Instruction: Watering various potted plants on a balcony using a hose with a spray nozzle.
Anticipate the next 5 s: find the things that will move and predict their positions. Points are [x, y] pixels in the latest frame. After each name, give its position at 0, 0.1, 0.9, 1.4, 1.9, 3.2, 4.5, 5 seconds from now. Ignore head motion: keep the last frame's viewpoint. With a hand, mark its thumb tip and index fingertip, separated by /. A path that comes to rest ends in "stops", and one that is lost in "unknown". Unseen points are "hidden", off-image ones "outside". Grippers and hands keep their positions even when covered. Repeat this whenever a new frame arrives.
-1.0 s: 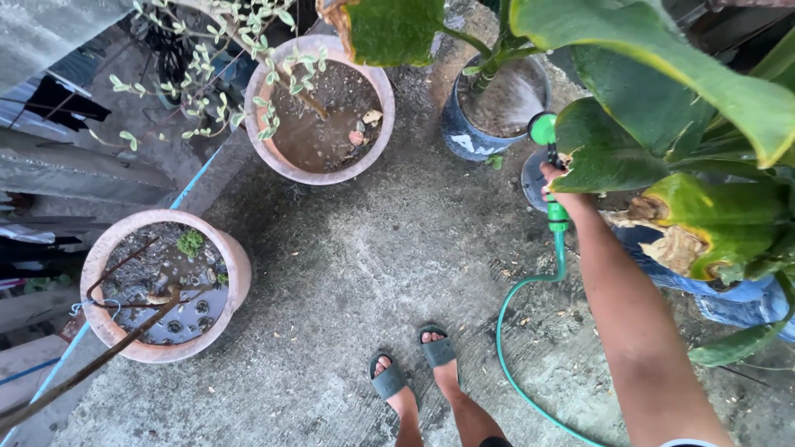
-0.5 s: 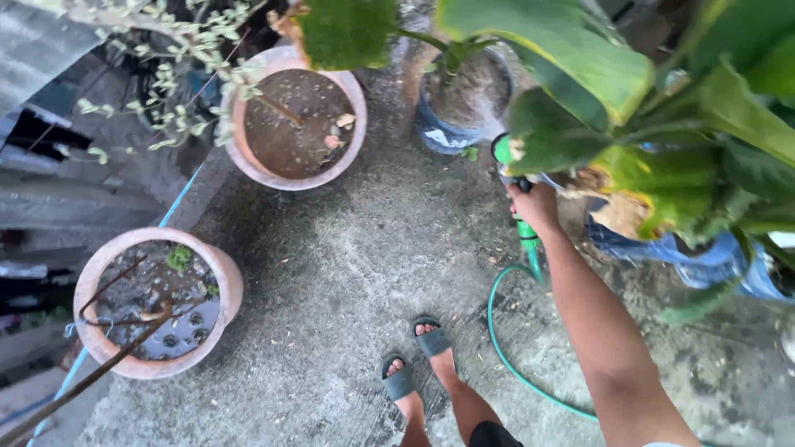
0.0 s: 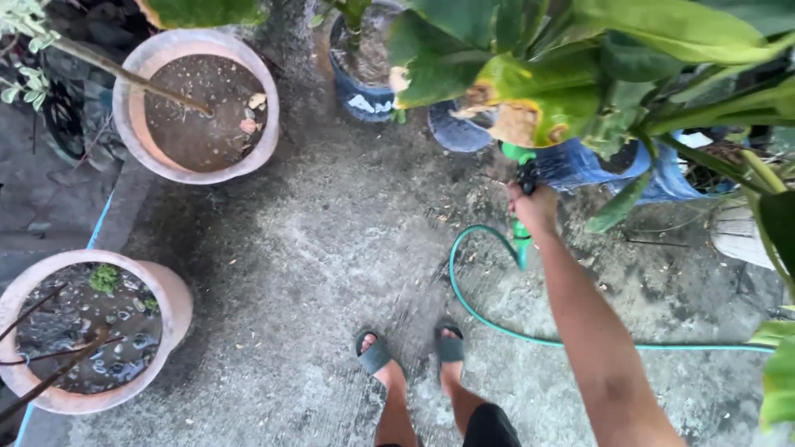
green and black hose spray nozzle: [524, 174] [527, 182] [533, 207] [548, 215] [565, 259] [713, 291] [707, 297] [728, 308]
left hand: [326, 422]/[327, 411] [343, 387]/[343, 378] [565, 247]/[521, 224] [573, 261]/[539, 235] [606, 304]/[572, 283] [663, 328]/[637, 325] [673, 326]/[644, 327] [658, 336]/[639, 321]
right hand: [509, 183]/[512, 195] [511, 193]/[515, 204] [510, 223]/[516, 235] [524, 231]/[527, 249] [547, 280]/[547, 293] [696, 289]/[684, 294] [702, 290]/[692, 293] [694, 310]/[683, 303]

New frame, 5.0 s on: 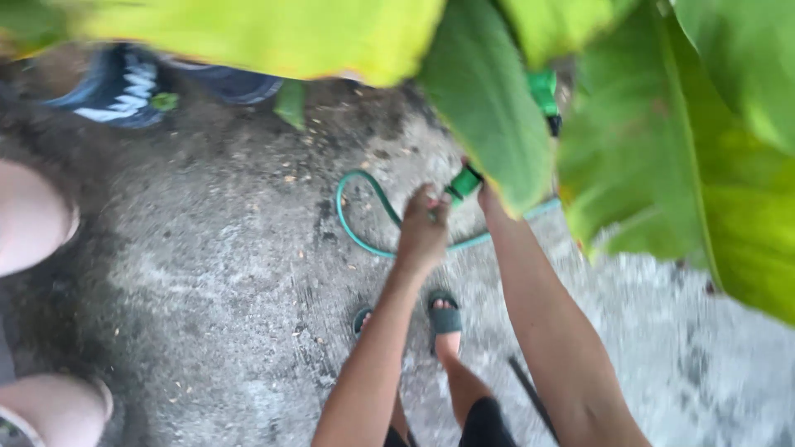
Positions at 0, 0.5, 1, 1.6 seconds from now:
green and black hose spray nozzle: [537, 112] [551, 122] [543, 114] [550, 112]
left hand: [444, 197]/[432, 189] [427, 216]/[424, 207] [391, 231]/[388, 224] [378, 247]/[377, 240]
right hand: [501, 137]/[494, 135] [526, 139]/[520, 140] [514, 129]/[506, 137] [536, 140]/[512, 127]

